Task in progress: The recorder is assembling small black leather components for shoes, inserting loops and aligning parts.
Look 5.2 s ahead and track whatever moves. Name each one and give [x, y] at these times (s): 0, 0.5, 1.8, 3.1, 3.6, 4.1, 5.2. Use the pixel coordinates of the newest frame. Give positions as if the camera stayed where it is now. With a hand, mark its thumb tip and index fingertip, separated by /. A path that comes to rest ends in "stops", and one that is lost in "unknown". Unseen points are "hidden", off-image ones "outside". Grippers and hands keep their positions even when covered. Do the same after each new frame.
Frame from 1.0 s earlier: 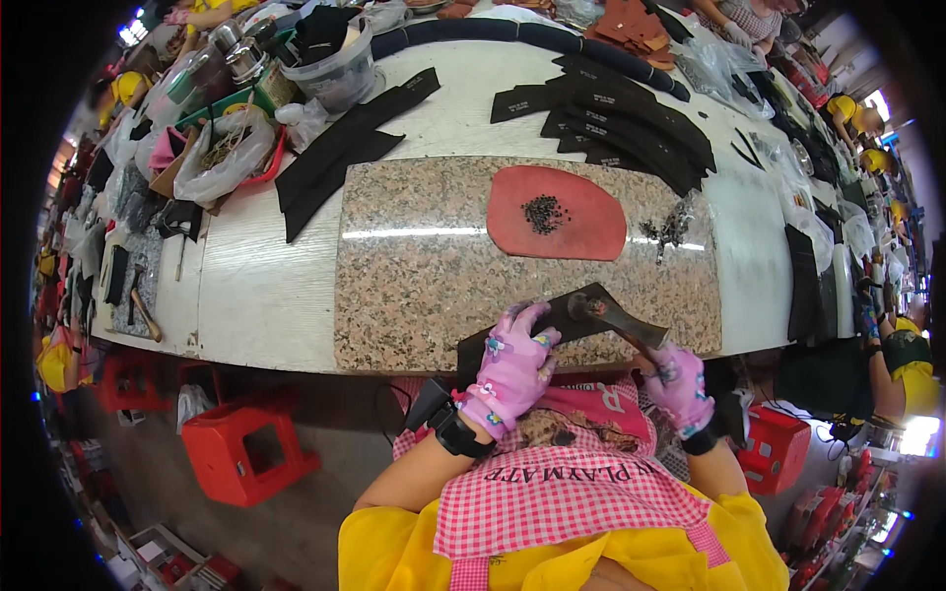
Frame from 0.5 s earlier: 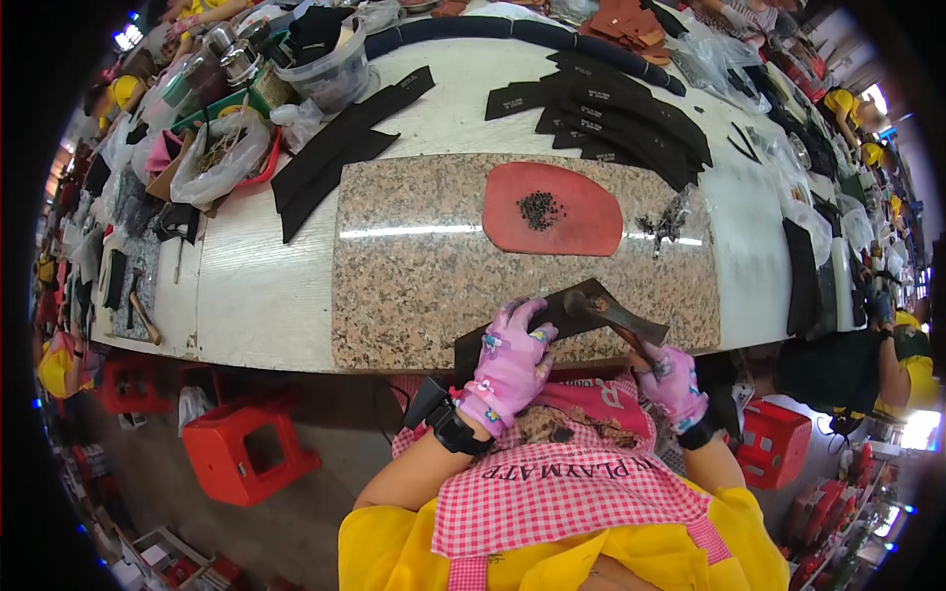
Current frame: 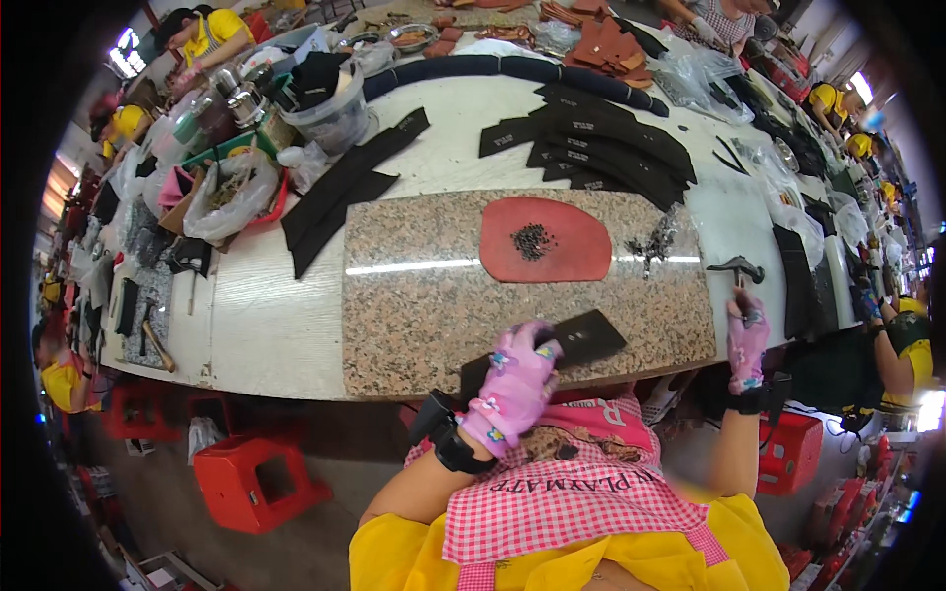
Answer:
black leather strip: [550, 349] [355, 172] stops
black leather strip: hidden hidden [559, 298] [589, 293] [546, 284] [521, 274] [550, 283]
left hand: [549, 377]/[556, 353] [382, 210]/[369, 193] [541, 352]/[530, 331] [549, 359]/[546, 339] [527, 344]/[527, 321] [494, 325]/[499, 317] [520, 345]/[516, 327]
right hand: [730, 304]/[736, 288] [730, 160]/[733, 151] [573, 344]/[570, 329] [562, 346]/[552, 331] [548, 344]/[563, 305] [559, 347]/[561, 338] [556, 328]/[560, 320]

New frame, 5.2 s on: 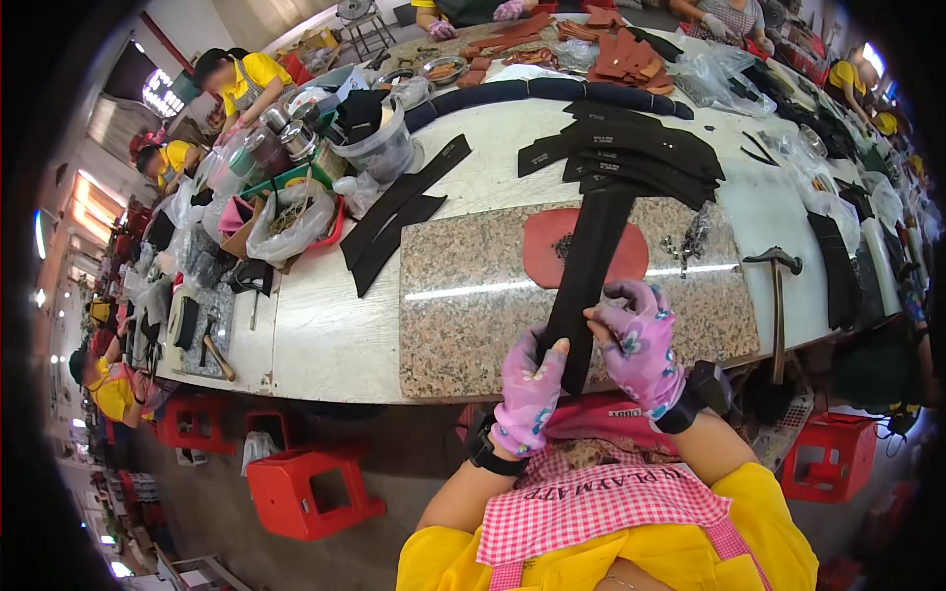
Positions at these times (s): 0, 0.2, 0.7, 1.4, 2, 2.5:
black leather strip: [587, 281] [576, 294] [571, 306] [590, 316] [596, 331] [597, 310]
left hand: [562, 341]/[559, 326] [566, 345]/[560, 330] [569, 356]/[565, 338] [579, 364]/[575, 344] [587, 369]/[586, 348] [582, 368]/[575, 350]
right hand: [595, 323]/[597, 314] [586, 337]/[587, 323] [584, 344]/[588, 333] [599, 356]/[606, 343] [612, 357]/[615, 347] [600, 359]/[613, 334]

